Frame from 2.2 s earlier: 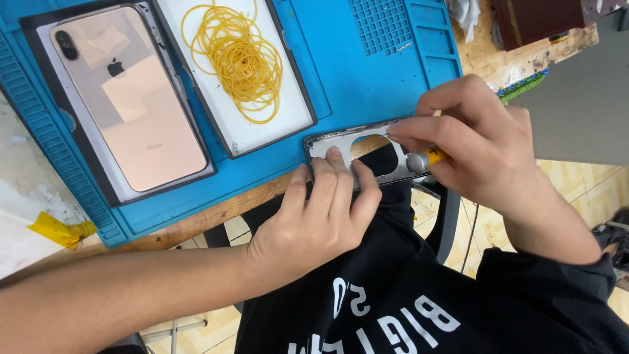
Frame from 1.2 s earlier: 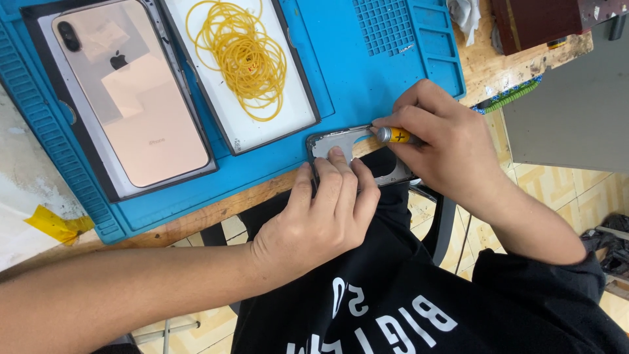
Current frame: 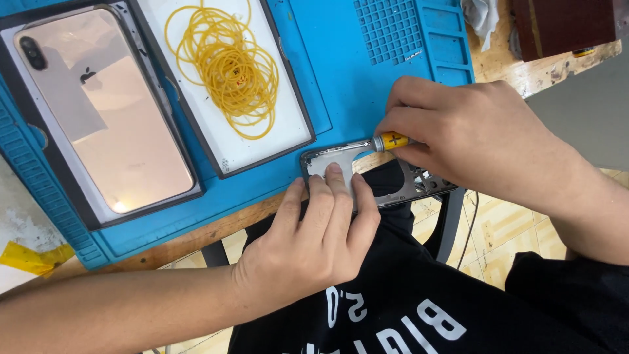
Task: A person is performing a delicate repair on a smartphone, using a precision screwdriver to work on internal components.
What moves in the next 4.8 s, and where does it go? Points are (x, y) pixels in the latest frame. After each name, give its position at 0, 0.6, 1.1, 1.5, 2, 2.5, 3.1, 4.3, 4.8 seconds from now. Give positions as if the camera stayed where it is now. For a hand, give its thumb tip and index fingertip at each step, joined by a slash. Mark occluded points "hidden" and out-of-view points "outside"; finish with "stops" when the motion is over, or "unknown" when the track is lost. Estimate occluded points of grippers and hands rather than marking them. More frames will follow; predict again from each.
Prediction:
grey metal phone frame: (378, 174) (390, 164) (404, 169) (423, 162) (418, 164) (447, 165) (439, 172) (436, 182) (435, 177)
silver and yellow precision screwdriver: (385, 143) (384, 137) (476, 122) (584, 105) (572, 96) (600, 74) (586, 102) (574, 158) (570, 157)
left hand: (351, 192)/(355, 182) (360, 186)/(359, 170) (372, 186)/(371, 172) (386, 180)/(423, 156) (406, 191)/(390, 165) (438, 205)/(446, 183) (420, 186)/(430, 162) (435, 200)/(441, 193) (436, 203)/(440, 192)

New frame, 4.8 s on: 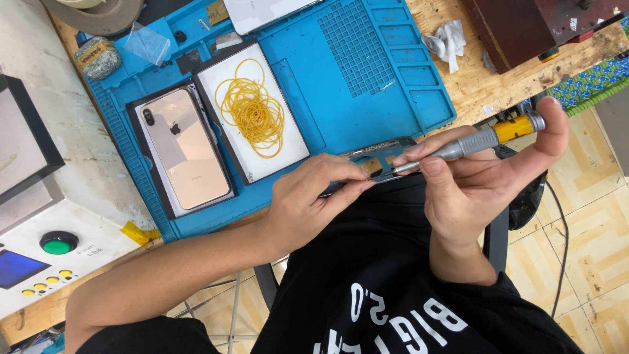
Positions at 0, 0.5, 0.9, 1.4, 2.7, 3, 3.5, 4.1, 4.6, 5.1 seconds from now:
grey metal phone frame: (364, 167) (363, 166) (363, 166) (361, 166) (367, 152) (367, 150) (362, 155) (361, 155) (364, 156) (361, 151)
silver and yellow precision screwdriver: (465, 147) (465, 149) (464, 150) (464, 152) (430, 168) (426, 164) (420, 159) (416, 155) (422, 162) (403, 164)
left hand: (370, 186)/(364, 177) (369, 185)/(364, 177) (369, 185)/(364, 178) (370, 183)/(364, 179) (388, 182)/(357, 148) (389, 180)/(356, 133) (391, 186)/(351, 133) (391, 185)/(352, 132) (390, 182)/(353, 132) (391, 180)/(355, 126)
right hand: (430, 152)/(543, 108) (433, 152)/(547, 112) (429, 150)/(544, 114) (430, 149)/(544, 122) (418, 174)/(410, 156) (413, 167)/(406, 151) (409, 162)/(409, 146) (408, 157)/(407, 143) (409, 166)/(405, 150) (409, 189)/(434, 180)

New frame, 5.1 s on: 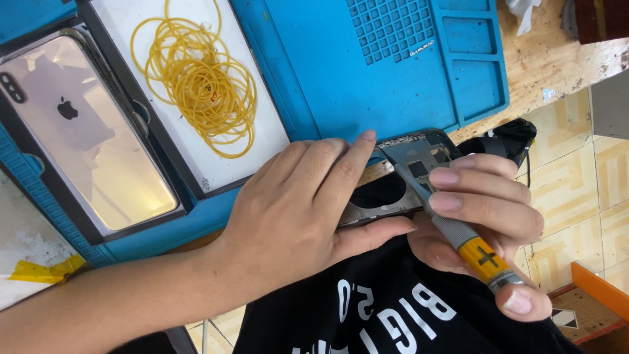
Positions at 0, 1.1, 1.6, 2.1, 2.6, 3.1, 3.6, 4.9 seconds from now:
grey metal phone frame: (375, 185) (381, 236) (381, 225) (382, 219) (382, 224) (380, 222) (403, 238) (392, 276)
silver and yellow precision screwdriver: (448, 224) (457, 284) (465, 263) (500, 237) (530, 197) (511, 168) (574, 201) (579, 294)
left hand: (416, 228)/(366, 138) (410, 260)/(374, 188) (411, 254)/(373, 176) (397, 240)/(388, 155) (347, 213)/(351, 134) (365, 220)/(374, 160) (352, 223)/(366, 181) (380, 271)/(393, 257)
right hand: (452, 265)/(514, 284) (445, 285)/(509, 343) (436, 244)/(535, 328) (489, 234)/outside (523, 189)/outside (495, 160)/outside (570, 200)/outside (574, 292)/outside

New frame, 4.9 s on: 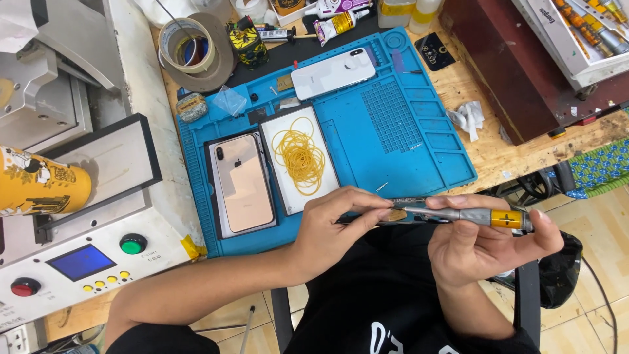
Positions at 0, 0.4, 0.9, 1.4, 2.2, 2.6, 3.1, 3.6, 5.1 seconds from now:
grey metal phone frame: (387, 211) (391, 209) (394, 206) (392, 206) (392, 207) (391, 206) (392, 205) (395, 204) (405, 203)
silver and yellow precision screwdriver: (468, 215) (466, 215) (473, 214) (474, 218) (475, 220) (474, 218) (472, 216) (493, 209) (499, 196)
left hand: (383, 214)/(388, 203) (384, 213)/(385, 202) (387, 213)/(388, 202) (388, 211)/(388, 202) (386, 210)/(387, 201) (387, 210)/(386, 201) (388, 211)/(386, 202) (388, 216)/(372, 182) (401, 180)/(397, 179)
right hand: (469, 218)/(531, 218) (473, 223)/(535, 216) (485, 219)/(546, 212) (487, 224)/(552, 217) (487, 226)/(551, 221) (486, 223)/(548, 218) (483, 221)/(540, 214) (501, 216)/(561, 221) (516, 202)/(576, 215)

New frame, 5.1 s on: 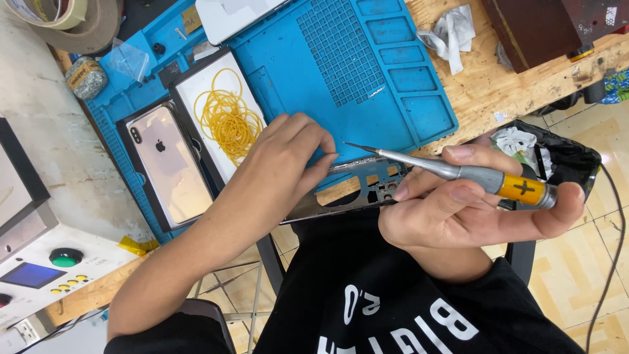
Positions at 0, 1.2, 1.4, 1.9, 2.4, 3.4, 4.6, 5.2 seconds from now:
grey metal phone frame: (339, 190) (332, 183) (340, 182) (345, 184) (344, 184) (338, 184) (330, 175) (328, 181)
silver and yellow precision screwdriver: (462, 174) (457, 173) (458, 178) (455, 177) (455, 175) (457, 166) (386, 206) (385, 209)
left hand: (334, 159)/(328, 159) (312, 171)/(315, 151) (321, 171)/(328, 154) (340, 168)/(343, 169) (343, 166)/(343, 168) (345, 235)/(323, 177) (327, 168)/(319, 162) (318, 172)/(317, 164)
right hand: (483, 183)/(565, 204) (475, 182)/(558, 204) (478, 189)/(556, 207) (470, 183)/(546, 201) (474, 184)/(551, 202) (474, 184)/(554, 194) (380, 217)/(397, 197) (390, 205)/(381, 191)

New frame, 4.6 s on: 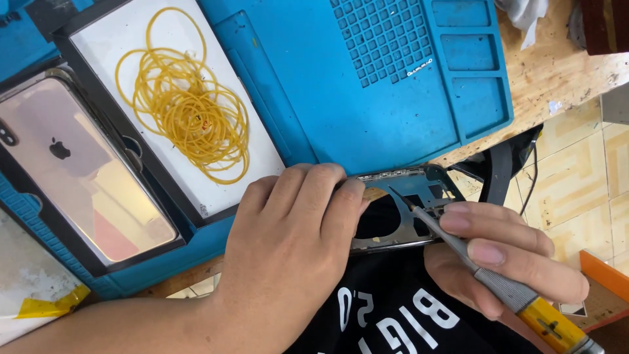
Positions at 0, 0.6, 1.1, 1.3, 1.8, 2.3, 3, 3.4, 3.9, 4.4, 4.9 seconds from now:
grey metal phone frame: (378, 211) (369, 214) (365, 217) (363, 218) (361, 219) (361, 218) (361, 217) (359, 218) (358, 224) (359, 251) (364, 286)
silver and yellow precision screwdriver: (486, 271) (466, 262) (461, 260) (459, 260) (456, 259) (458, 258) (445, 259) (442, 259) (438, 268) (434, 321) outside
left hand: (369, 197)/(355, 187) (351, 200)/(350, 189) (345, 200)/(347, 193) (341, 200)/(344, 196) (346, 203)/(346, 194) (346, 203)/(346, 195) (345, 206)/(346, 195) (344, 201)/(344, 200) (344, 204)/(340, 204) (335, 215)/(329, 228) (340, 251)/(340, 237)
right hand: (486, 295)/(499, 255) (479, 261)/(450, 230) (454, 239)/(450, 226) (447, 235)/(458, 226) (448, 226)/(515, 263) (443, 229)/(463, 227) (415, 253)/(484, 258) (423, 265)/(468, 265) (415, 262)/outside (411, 331)/outside (419, 321)/outside

